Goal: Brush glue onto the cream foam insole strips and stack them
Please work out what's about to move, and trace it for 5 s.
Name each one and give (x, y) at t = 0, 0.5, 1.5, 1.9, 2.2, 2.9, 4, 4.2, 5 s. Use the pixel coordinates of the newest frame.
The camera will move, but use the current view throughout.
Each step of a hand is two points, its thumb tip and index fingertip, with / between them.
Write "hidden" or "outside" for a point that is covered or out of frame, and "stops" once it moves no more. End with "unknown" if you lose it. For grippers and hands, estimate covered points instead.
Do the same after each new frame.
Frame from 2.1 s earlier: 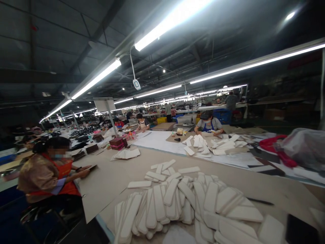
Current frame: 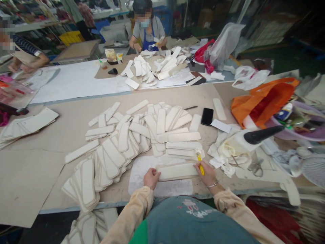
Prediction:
yellow-handled glue brush: (201, 165) (200, 163) (219, 168) (224, 166) (236, 169) (280, 173) (276, 150) (277, 152) (256, 161)
beige insole base strip: (177, 165) (177, 165) (186, 170) (192, 170) hidden hidden hidden hidden hidden
cream foam insole strip: (177, 171) (176, 171) (185, 167) (191, 165) (192, 160) (206, 169) (210, 174) (212, 175) (204, 176)
left hand: (158, 173)/(156, 172) (158, 172)/(155, 171) (171, 166)/(168, 164) (178, 146)/(172, 141) (162, 134)/(160, 130) (169, 157)/(166, 148) (191, 190)/(182, 166) (193, 194)/(187, 169) (184, 188)/(175, 169)
right hand: (196, 166)/(198, 167) (196, 165)/(198, 166) (215, 174)/(211, 168) (211, 179)/(222, 173) (220, 181)/(234, 176) (264, 178)/(273, 179) (256, 156)/(270, 154) (255, 156)/(269, 155) (239, 162)/(250, 161)

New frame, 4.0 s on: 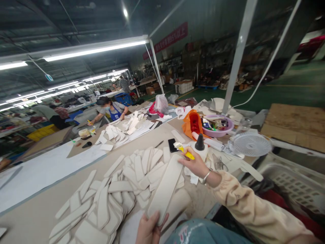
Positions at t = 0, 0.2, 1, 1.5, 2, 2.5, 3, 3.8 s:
yellow-handled glue brush: (185, 152) (187, 152) (189, 162) (186, 169) (182, 172) (184, 184) (179, 196) (172, 192)
cream foam insole strip: (167, 188) (168, 187) (170, 193) (167, 200) (165, 204) (167, 212) (165, 214) (160, 203)
left hand: (159, 211)/(153, 196) (160, 211)/(156, 195) (158, 214)/(153, 204) (153, 219)/(152, 213) (153, 224)/(152, 225) (154, 226)/(152, 228) (154, 227)/(152, 228) (151, 214)/(151, 214)
right hand: (180, 160)/(185, 155) (181, 160)/(186, 155) (182, 168)/(188, 164) (181, 175)/(185, 171) (178, 179)/(181, 175) (180, 191)/(182, 189) (179, 203)/(176, 202) (172, 205)/(173, 200)

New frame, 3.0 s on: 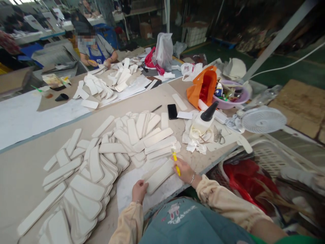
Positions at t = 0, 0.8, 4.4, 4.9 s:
yellow-handled glue brush: (176, 163) (172, 161) (170, 164) (166, 178)
cream foam insole strip: (160, 176) (158, 170) hidden (33, 210)
right hand: (175, 169)/(173, 168) (171, 173)/(172, 169) (165, 166)/(168, 165) (167, 182)/(164, 181)

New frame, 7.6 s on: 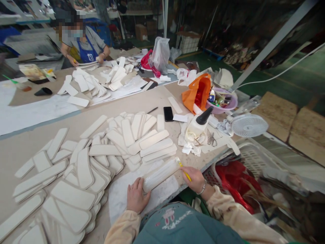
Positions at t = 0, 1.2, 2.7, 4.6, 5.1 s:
yellow-handled glue brush: (184, 170) (160, 183) (208, 169) hidden (214, 170)
left hand: (148, 191)/(144, 179) (148, 193)/(144, 180) (143, 178)/(141, 171) unknown
right hand: (183, 174)/(179, 170) (160, 185)/(157, 185) (207, 171)/(203, 167) unknown

